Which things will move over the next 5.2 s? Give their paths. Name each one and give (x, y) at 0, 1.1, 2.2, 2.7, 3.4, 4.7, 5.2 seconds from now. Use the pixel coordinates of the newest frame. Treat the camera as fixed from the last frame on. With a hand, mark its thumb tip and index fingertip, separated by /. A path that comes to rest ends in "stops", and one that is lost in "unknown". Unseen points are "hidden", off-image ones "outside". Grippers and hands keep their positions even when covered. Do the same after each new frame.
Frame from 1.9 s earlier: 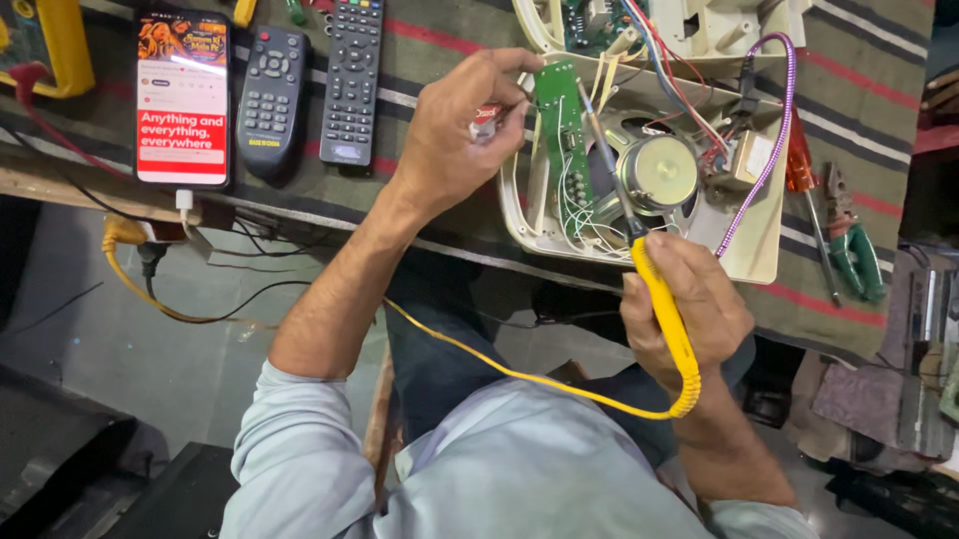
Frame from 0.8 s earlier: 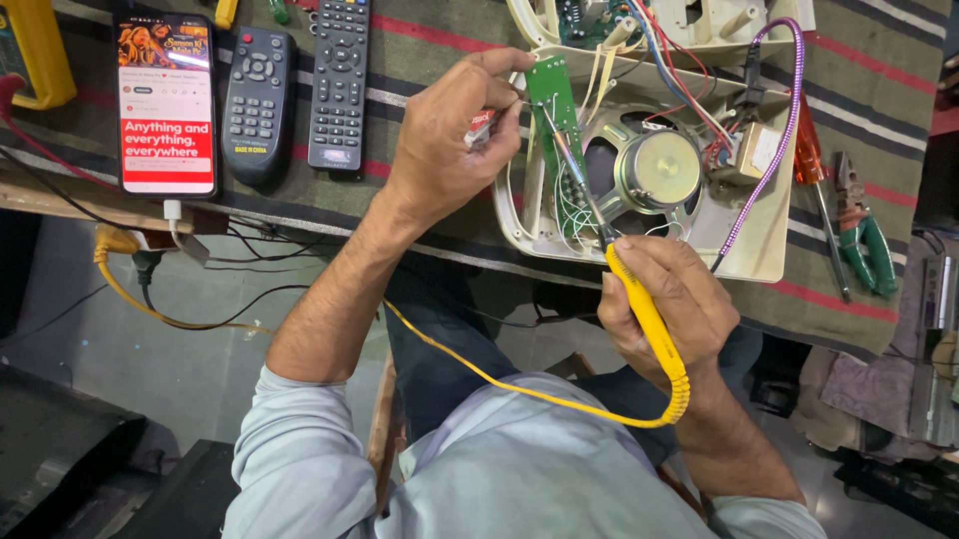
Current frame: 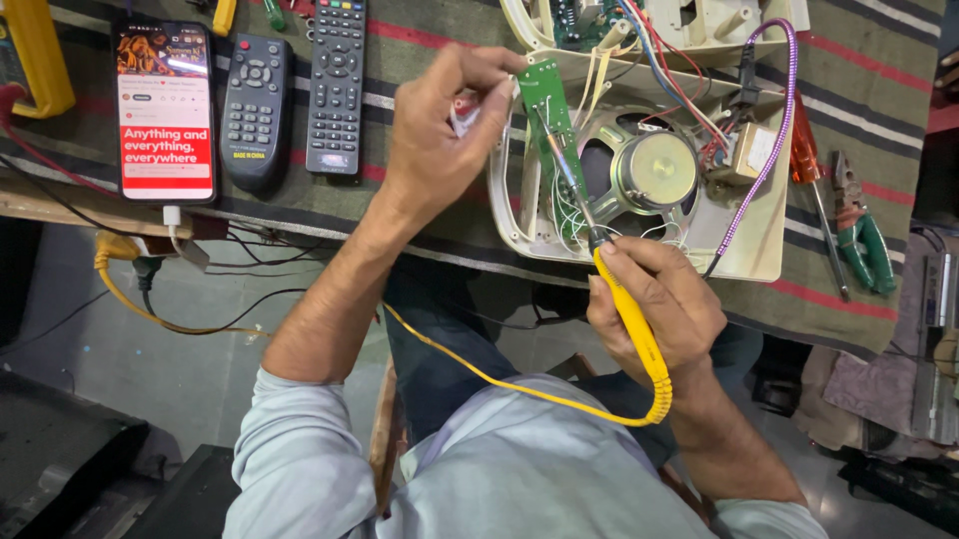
yellow soldering iron: (605, 260) (607, 262) (608, 268) (611, 272) (613, 273) (610, 273) (619, 276)
small red and white solder wire tube: (466, 114) (474, 112) (450, 123) (464, 89) stops
left hand: (507, 87)/(496, 85) (534, 62)/(510, 78) (504, 100)/(485, 100) stops
right hand: (598, 271)/(608, 246) (603, 270)/(614, 246) (610, 278)/(619, 253) (612, 283)/(621, 256) (614, 286)/(624, 259) (610, 284)/(621, 258) (620, 290)/(632, 262)

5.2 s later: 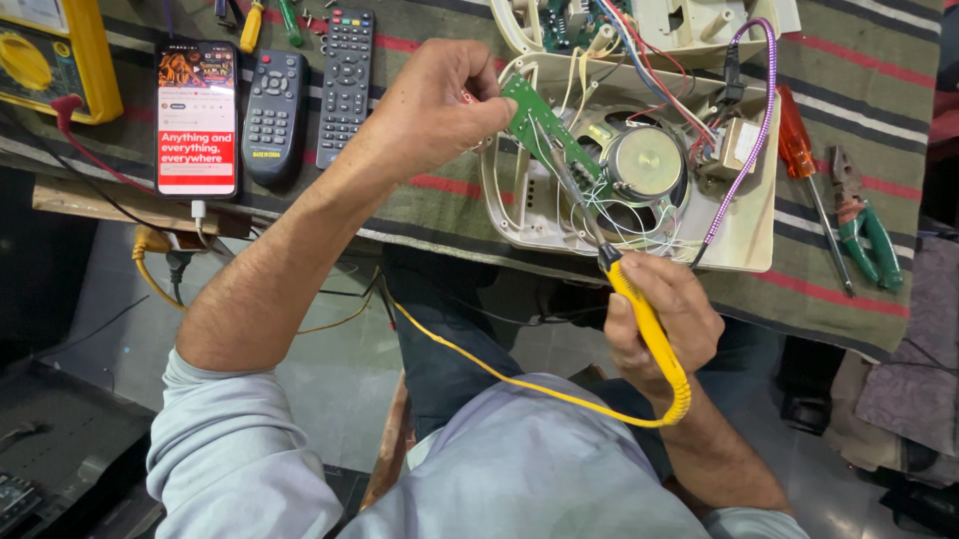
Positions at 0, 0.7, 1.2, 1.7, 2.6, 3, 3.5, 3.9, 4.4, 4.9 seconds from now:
yellow soldering iron: (619, 274) (601, 273) (602, 274) (600, 276) (599, 276) (600, 281) (598, 280) (631, 280) (662, 241) (650, 245)
small red and white solder wire tube: (469, 99) (470, 101) (472, 99) (474, 100) (470, 101) (469, 101) (469, 101) (466, 101) (470, 127) hidden
left hand: (512, 106)/(489, 112) (516, 110)/(492, 113) (523, 107)/(494, 113) (519, 109)/(494, 114) (521, 110)/(492, 115) (521, 110)/(492, 116) (519, 108)/(492, 115) (514, 106)/(491, 112) (507, 106)/(485, 90) (551, 143)/(515, 132)
right hand: (621, 288)/(631, 259) (600, 284)/(611, 259) (599, 287)/(612, 261) (599, 289)/(613, 263) (599, 288)/(611, 262) (600, 294)/(613, 268) (600, 290)/(613, 264) (627, 300)/(648, 264) (655, 258)/(673, 230) (644, 262)/(647, 241)

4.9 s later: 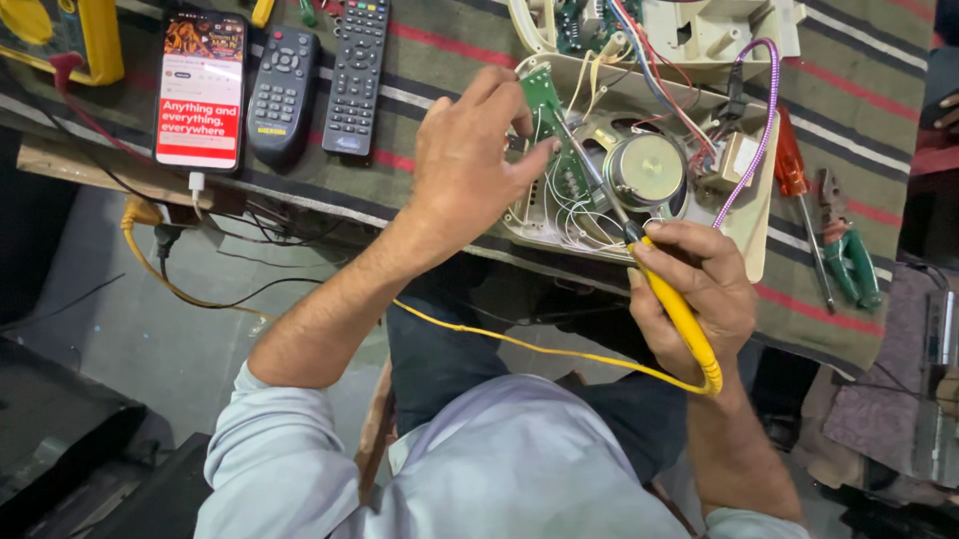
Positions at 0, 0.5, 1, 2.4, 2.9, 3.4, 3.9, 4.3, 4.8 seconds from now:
yellow soldering iron: (644, 253) (640, 242) (635, 244) (610, 248) (599, 252) (590, 257) (586, 258) (584, 259) (602, 250)
left hand: (553, 146)/(520, 132) (547, 136)/(528, 125) (551, 139)/(527, 131) (534, 120)/(519, 112) (529, 121)/(512, 115) (522, 124)/(506, 117) (518, 120)/(504, 114) stops
right hand: (637, 269)/(641, 248) (631, 256)/(633, 237) (624, 257)/(622, 243) (603, 258)/(617, 234) (591, 263)/(611, 237) (582, 270)/(600, 243) (578, 270)/(593, 245) (572, 270)/(582, 250) (588, 261)/(585, 249)

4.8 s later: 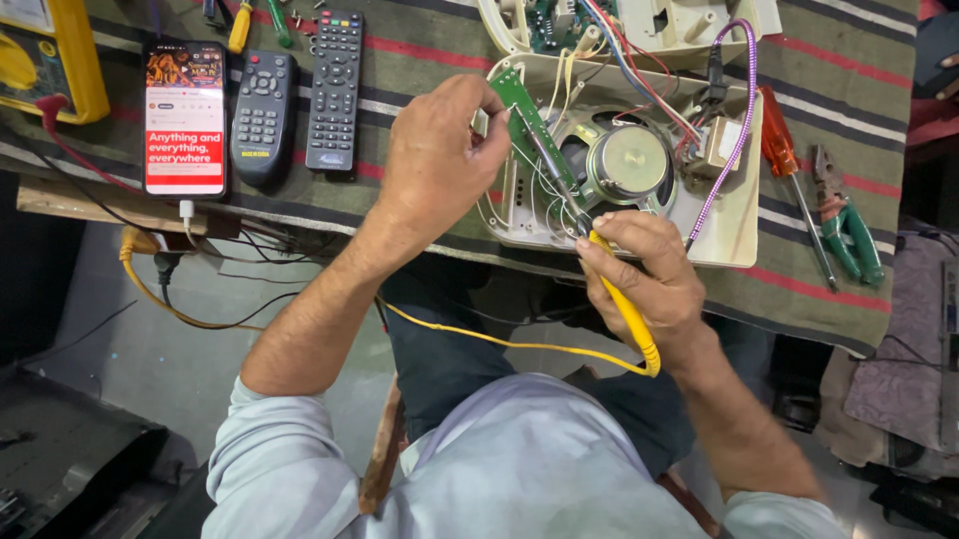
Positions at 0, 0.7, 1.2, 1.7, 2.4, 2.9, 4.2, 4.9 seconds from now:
yellow soldering iron: (596, 244) (608, 236) (609, 237) (606, 241) (602, 245) (686, 224) (650, 255) (629, 246)
small red and white solder wire tube: (479, 126) (459, 148) (458, 140) (458, 146) hidden hidden hidden hidden
left hand: (504, 117)/(490, 112) (486, 91)/(484, 74) (502, 83)/(493, 82) (500, 94)/(499, 68) (503, 101)/(518, 66) (507, 105)/(521, 59) (491, 134)/(535, 53) (502, 115)/(541, 49)
right hand: (584, 256)/(579, 244) (594, 247)/(591, 235) (596, 248)/(592, 238) (593, 253)/(586, 241) (589, 260)/(584, 246) (663, 255)/(703, 212) (661, 265)/(666, 232) (634, 256)/(642, 225)

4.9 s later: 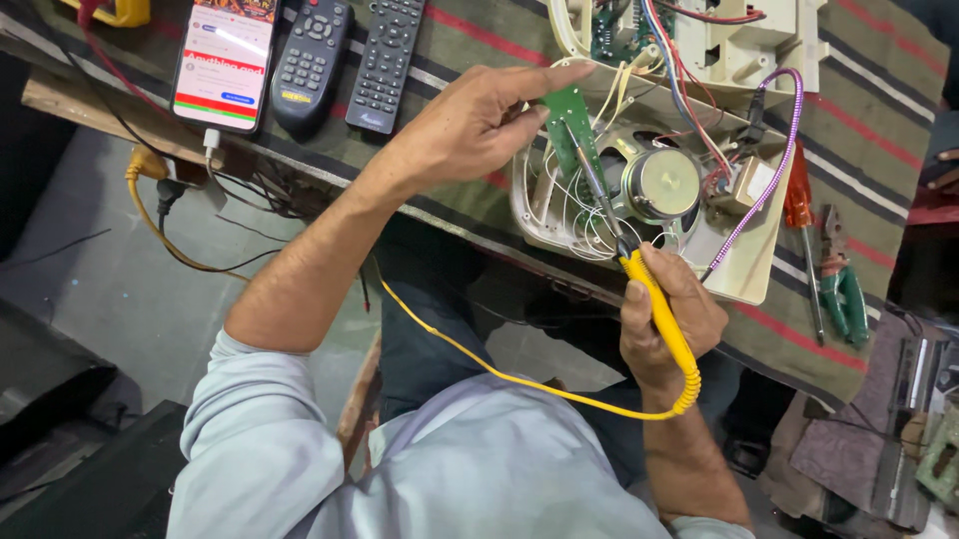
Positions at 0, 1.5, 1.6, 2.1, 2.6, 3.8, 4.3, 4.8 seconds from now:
left hand: (539, 115)/(593, 57) (549, 96)/(538, 124) (549, 97)/(540, 122) (559, 98)/(539, 127) (560, 105)/(552, 127) stops
right hand: (637, 277)/(650, 249) (610, 269)/(622, 242) (610, 268)/(622, 244) (617, 272)/(624, 249) (614, 276)/(620, 255) stops

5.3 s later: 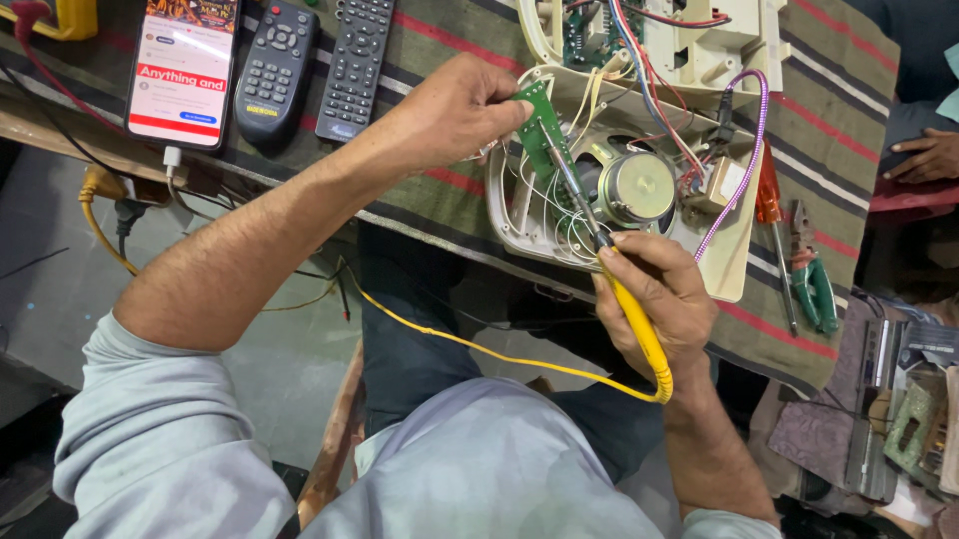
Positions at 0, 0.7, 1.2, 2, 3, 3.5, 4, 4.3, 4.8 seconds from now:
yellow soldering iron: (610, 259) (605, 263) (607, 263) (606, 317) (596, 312) (595, 312) (611, 309) (613, 271) (601, 263)
right hand: (601, 274)/(607, 253) (596, 274)/(606, 254) (601, 271)/(614, 247) (604, 321)/(616, 298) (596, 316)/(606, 291) (595, 314)/(605, 292) (611, 311)/(622, 287) (610, 276)/(622, 253) (597, 270)/(609, 247)

